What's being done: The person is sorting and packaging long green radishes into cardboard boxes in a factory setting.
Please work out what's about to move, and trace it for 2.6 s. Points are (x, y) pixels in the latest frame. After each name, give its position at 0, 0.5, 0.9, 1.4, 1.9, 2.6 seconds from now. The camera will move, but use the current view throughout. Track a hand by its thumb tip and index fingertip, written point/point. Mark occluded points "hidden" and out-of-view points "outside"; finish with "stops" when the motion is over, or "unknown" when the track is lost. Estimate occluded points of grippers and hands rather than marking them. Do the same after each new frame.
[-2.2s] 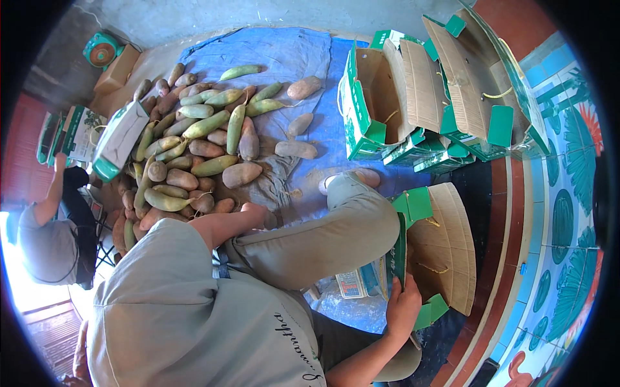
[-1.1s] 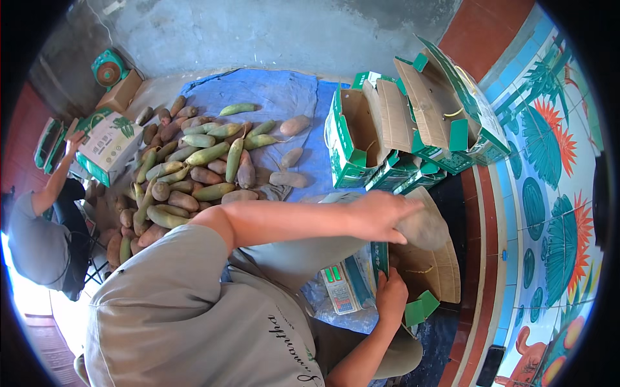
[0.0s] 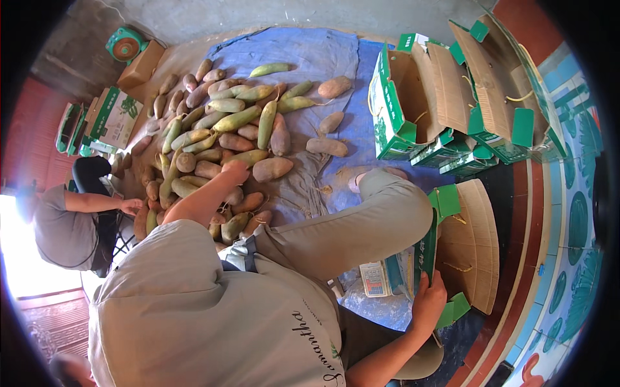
green radish with thin root: hidden hidden hidden (346, 106) (459, 262) hidden
left hand: (249, 171)/(248, 169) (221, 202)/(220, 198) (228, 157)/(229, 163) (329, 88)/(328, 109) (486, 248)/(479, 261) (407, 154)/(416, 155)

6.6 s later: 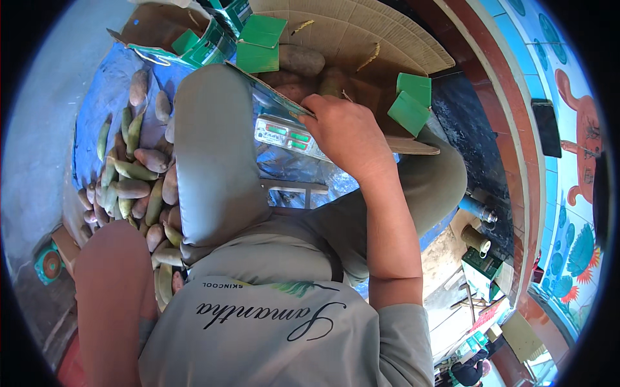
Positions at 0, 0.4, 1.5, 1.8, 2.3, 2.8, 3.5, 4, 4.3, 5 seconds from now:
right hand: (308, 119)/(315, 112) (305, 120)/(312, 111) (304, 121)/(310, 110) (303, 121)/(308, 110) (304, 121)/(308, 111) (318, 121)/(320, 110) (332, 114)/(331, 106) (332, 118)/(331, 105) (318, 123)/(320, 110) (300, 132)/(310, 125)

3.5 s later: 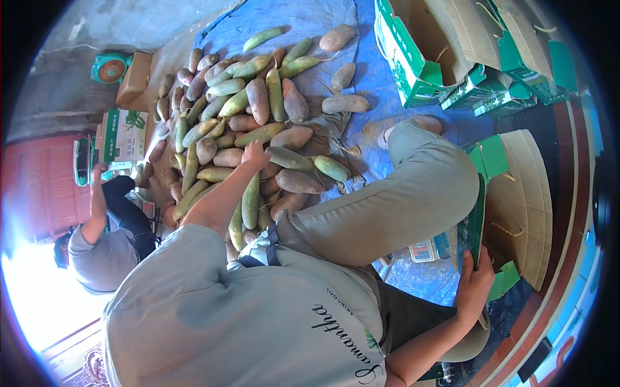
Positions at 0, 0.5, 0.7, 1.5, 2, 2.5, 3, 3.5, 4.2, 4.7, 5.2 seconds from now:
long green radish: hidden hidden hidden (487, 98) (490, 219) stops
plump reddish-brown radish: hidden hidden hidden hidden hidden hidden (273, 189) (273, 196) (279, 172) (472, 121) (495, 263)
left hand: (271, 153)/(264, 139) (264, 188)/(267, 169) (261, 186)/(264, 167) (494, 81)/(489, 40) (516, 194)/(522, 177) (330, 93)/(334, 85) (273, 169)/(272, 161) (272, 194)/(273, 188) (281, 166)/(270, 170) (459, 152)/(453, 104) (501, 198)/(524, 186)
right hand: (472, 253)/(475, 244) (469, 254)/(475, 245) (462, 249)/(469, 241) (447, 241)/(454, 241) (446, 241)/(453, 241) (455, 247)/(461, 247) (462, 251)/(468, 248) (463, 251)/(468, 249) (455, 246)/(461, 245) (447, 241)/(456, 243) (447, 241)/(454, 243)

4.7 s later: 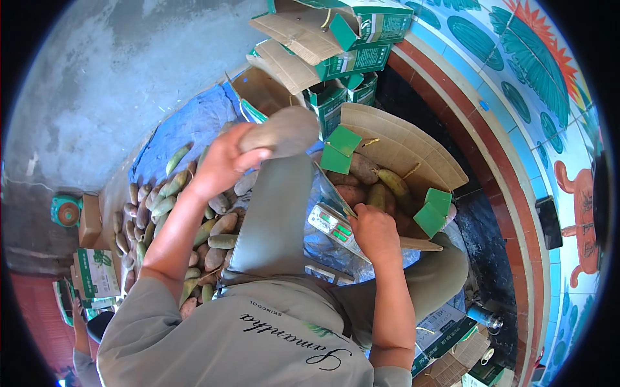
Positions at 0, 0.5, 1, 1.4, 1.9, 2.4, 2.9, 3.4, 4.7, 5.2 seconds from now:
plump reddish-brown radish: (281, 133) (412, 211) stops
thick green radish with root tail: hidden hidden hidden hidden hidden hidden hidden (215, 230) (381, 177) (381, 177)
left hand: (273, 153)/(266, 133) (339, 156)/(349, 134) (229, 193)/(229, 184) (218, 253)/(217, 248) (226, 252)/(217, 233) (226, 257)/(218, 243) (232, 247)/(224, 239) (222, 223)/(216, 223) (338, 146)/(344, 131) (297, 131)/(298, 115)
right hand: (353, 220)/(362, 216) (351, 219)/(360, 217) (356, 219)/(365, 217) (366, 217)/(371, 212) (367, 217)/(374, 214) (359, 223)/(367, 217) (351, 226)/(362, 222) (351, 224)/(357, 220) (344, 224)/(354, 217) (376, 205)/(383, 203)

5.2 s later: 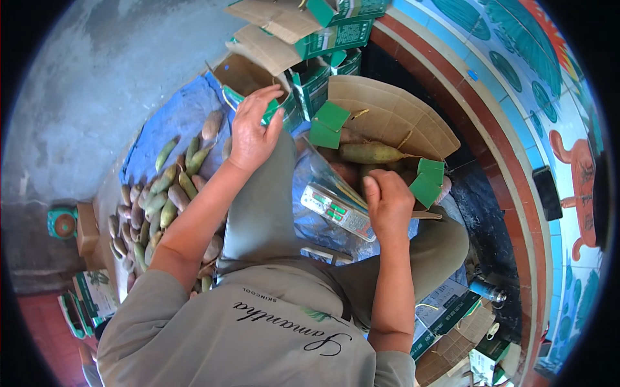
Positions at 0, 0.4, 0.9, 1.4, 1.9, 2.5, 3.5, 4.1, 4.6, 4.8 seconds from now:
green cardboard radish box: (378, 155) (376, 156) (376, 152) (381, 147) (381, 147) (381, 147) (381, 147) (381, 147) (388, 130) (385, 132)
green cardboard radish box: (450, 327) (450, 327) (450, 327) (450, 327) (450, 327) (450, 327) (478, 268) (477, 257) stops
left hand: (280, 110)/(280, 94) (285, 118)/(284, 99) (285, 120)/(283, 94) (287, 120)/(284, 96) (291, 115)/(286, 94) (298, 121)/(301, 101) (302, 125)/(304, 109) (336, 171)/(347, 149) (356, 150)/(352, 142) (357, 158)/(352, 151)
right hand: (367, 179)/(375, 177) (379, 175)/(384, 176) (388, 176)/(389, 177) (416, 194)/(414, 194) (498, 237)/(494, 233) (464, 287)/(472, 287) (475, 286)/(475, 285) (433, 228)/(456, 212) (432, 193)/(450, 177) (460, 192)/(462, 182)

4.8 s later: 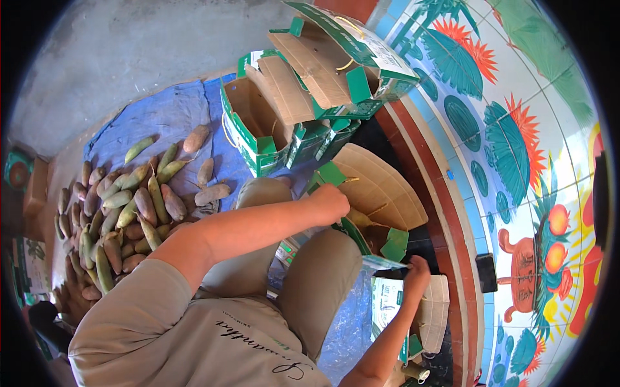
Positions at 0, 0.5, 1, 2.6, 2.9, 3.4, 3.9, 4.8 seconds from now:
green cardboard radish box: (368, 208) (360, 210) (374, 240) outside outside outside outside hidden
green cardboard radish box: hidden hidden outside outside (391, 386) outside (513, 297) (365, 187)
left hand: (336, 222)/(334, 215) (322, 220)/(322, 216) (331, 235)/(330, 234) (346, 240)/(347, 236) (350, 223)/(351, 219) (349, 202)/(349, 200) (353, 186)/(354, 176) (328, 149)/(315, 129)
right hand: (413, 264)/(417, 256) (399, 203)/(411, 195) (408, 242)/(412, 244) outside outside outside (514, 359)/(521, 367) (391, 237)/(388, 229)

